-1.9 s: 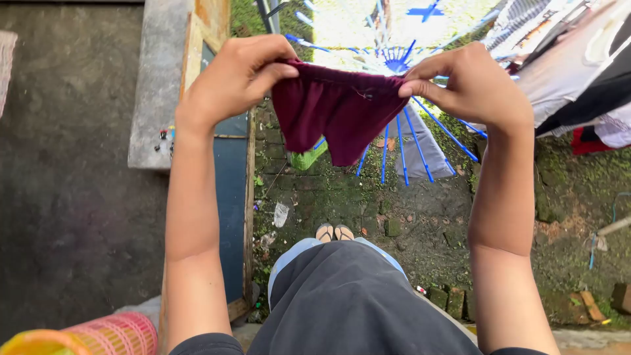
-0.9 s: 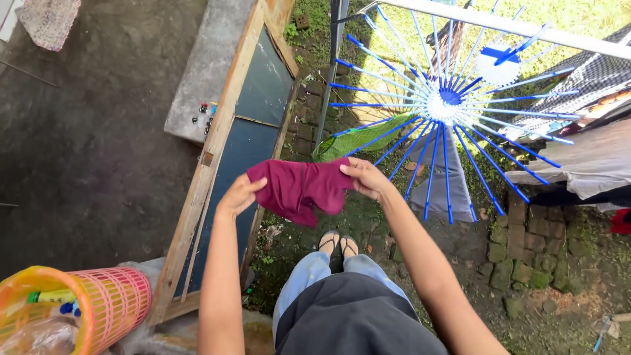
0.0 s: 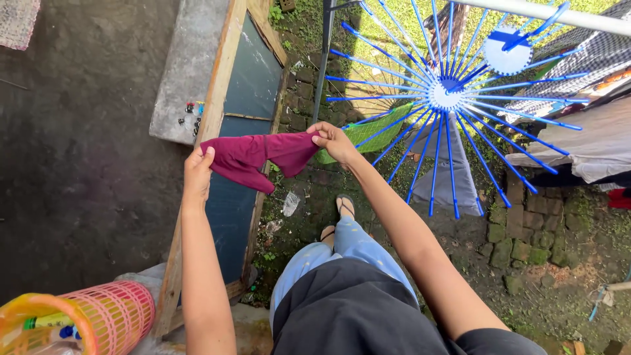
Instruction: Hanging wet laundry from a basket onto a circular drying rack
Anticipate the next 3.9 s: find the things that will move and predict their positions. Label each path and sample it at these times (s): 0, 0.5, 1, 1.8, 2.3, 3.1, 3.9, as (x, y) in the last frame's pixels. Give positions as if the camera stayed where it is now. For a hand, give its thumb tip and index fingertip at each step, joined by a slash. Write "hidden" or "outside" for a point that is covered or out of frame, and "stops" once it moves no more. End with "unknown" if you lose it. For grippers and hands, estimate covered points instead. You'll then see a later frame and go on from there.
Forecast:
maroon shorts: (260, 158) (253, 118) (302, 109) (367, 107) (380, 111) (368, 113) (361, 137)
left hand: (213, 147)/(217, 139) (205, 96)/(205, 89) (272, 67)/(271, 67) (335, 59)/(326, 56) (321, 76)/(321, 73) (325, 96)/(314, 98) (378, 156)/(379, 144)
right hand: (312, 138)/(308, 130) (301, 84)/(297, 74) (343, 76)/(343, 68) (415, 81)/(421, 79) (350, 83)/(354, 78) (336, 95)/(341, 78) (442, 201)/(458, 195)

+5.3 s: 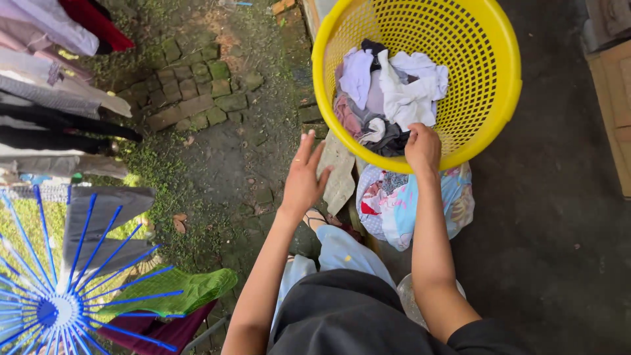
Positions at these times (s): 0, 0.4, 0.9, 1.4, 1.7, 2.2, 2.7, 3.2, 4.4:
pink garment: (346, 113) (346, 113) (346, 113) (345, 109) (360, 109) (411, 53) (211, 70) (128, 220) (129, 248)
left hand: (333, 167)/(325, 142) (361, 152)/(345, 119) (357, 150)/(341, 118) (357, 149)/(340, 118) (358, 150)/(342, 118) (357, 135)/(342, 110) (251, 111)/(252, 104) (115, 216)/(116, 209) (68, 265)/(48, 258)
right hand: (412, 134)/(408, 128) (378, 120)/(373, 116) (368, 120)/(371, 117) (358, 135)/(353, 129) (370, 124)/(372, 114) (463, 11)/(460, 19) (254, 101)/outside (164, 153)/(147, 153) (162, 176)/(144, 177)

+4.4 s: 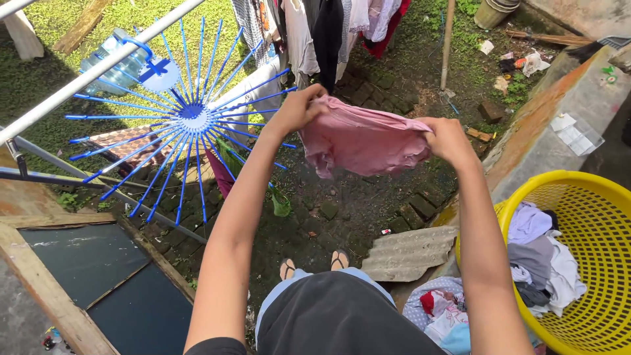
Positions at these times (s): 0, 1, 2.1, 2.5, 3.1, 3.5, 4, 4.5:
pink garment: (365, 140) (368, 136) (374, 142) (354, 150) (259, 181) (79, 278) (56, 299) (109, 280)
left hand: (325, 110)/(326, 97) (294, 103)/(291, 109) (311, 133)/(307, 139) (276, 130)/(279, 126) (163, 198)/(159, 190) outside outside (55, 339)/(52, 329)
right hand: (424, 132)/(412, 122) (455, 121)/(445, 115) (417, 128)/(419, 120) (433, 129)/(435, 125) (345, 128)/(351, 123) (186, 190)/(182, 179) (134, 228)/(123, 217) (164, 221)/(164, 209)

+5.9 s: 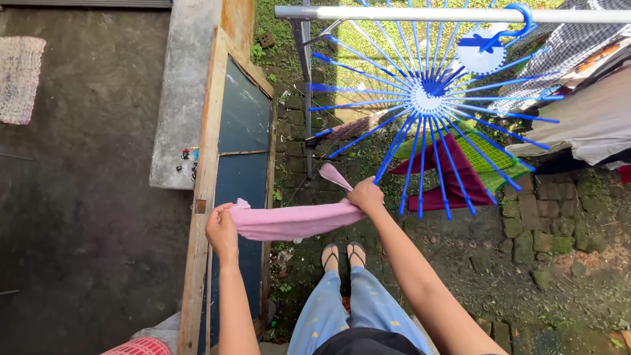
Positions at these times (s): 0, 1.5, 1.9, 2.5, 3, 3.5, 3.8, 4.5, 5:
pink garment: (294, 220) (269, 189) (247, 202) (279, 183) (296, 206) (238, 199) (254, 172) (265, 174) (319, 157)
blue circular drying rack: (429, 96) (422, 101) (432, 119) (426, 113) (434, 116) stops
left hand: (225, 215)/(232, 206) (201, 182)/(208, 175) (174, 185)/(181, 180) (210, 188)/(216, 181) (233, 195)/(241, 187) (155, 202)/(160, 196) (175, 190)/(178, 184) (198, 184)/(200, 177) (257, 168)/(258, 159)
right hand: (356, 191)/(375, 179) (325, 167)/(332, 155) (296, 203)/(294, 199) (327, 165)/(329, 167) (335, 198)/(338, 188) (306, 172)/(305, 171) (312, 144)/(313, 138) (297, 149)/(295, 142) (376, 135)/(377, 131)

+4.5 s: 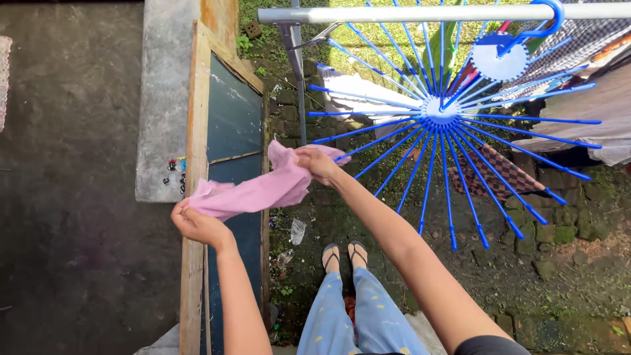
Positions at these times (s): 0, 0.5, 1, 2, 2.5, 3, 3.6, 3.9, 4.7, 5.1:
pink garment: (261, 189) (319, 164) (364, 160) (378, 141) stops
left hand: (187, 211)/(189, 203) (253, 183)/(253, 174) (325, 181)/(320, 168) (323, 200)/(317, 192) (350, 215)/(346, 206) (419, 240)/(418, 230) (491, 324)/(504, 312) outside outside outside
right hand: (295, 158)/(293, 150) (380, 136)/(380, 132) (427, 126)/(427, 127) (412, 140)/(413, 135) (428, 208)/(427, 203) (480, 253)/(478, 245) outside outside outside outside

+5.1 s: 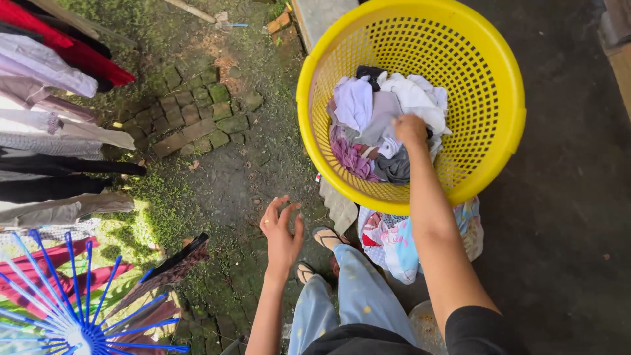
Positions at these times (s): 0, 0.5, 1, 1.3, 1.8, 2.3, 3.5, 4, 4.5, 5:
lavender-grey shorts: (380, 120) (416, 103) (372, 86) (303, 171) (175, 252) outside (131, 319) (173, 306) (154, 258) (153, 206)
left hand: (300, 217)/(299, 208) (309, 202)/(310, 190) (363, 208)/(336, 157) (264, 189)/(267, 170) (135, 257)/(134, 246) outside outside/(125, 340) (110, 339)/(119, 329) (104, 280)/(106, 277) (133, 234)/(124, 236)
right hand: (394, 121)/(397, 123) (449, 71)/(447, 93) (508, 160)/(470, 152) (348, 140)/(342, 148) (174, 286)/(155, 257) (112, 354)/outside (151, 294)/(151, 286) (181, 261)/(176, 247) (155, 212)/(152, 198) (149, 171)/(144, 163)

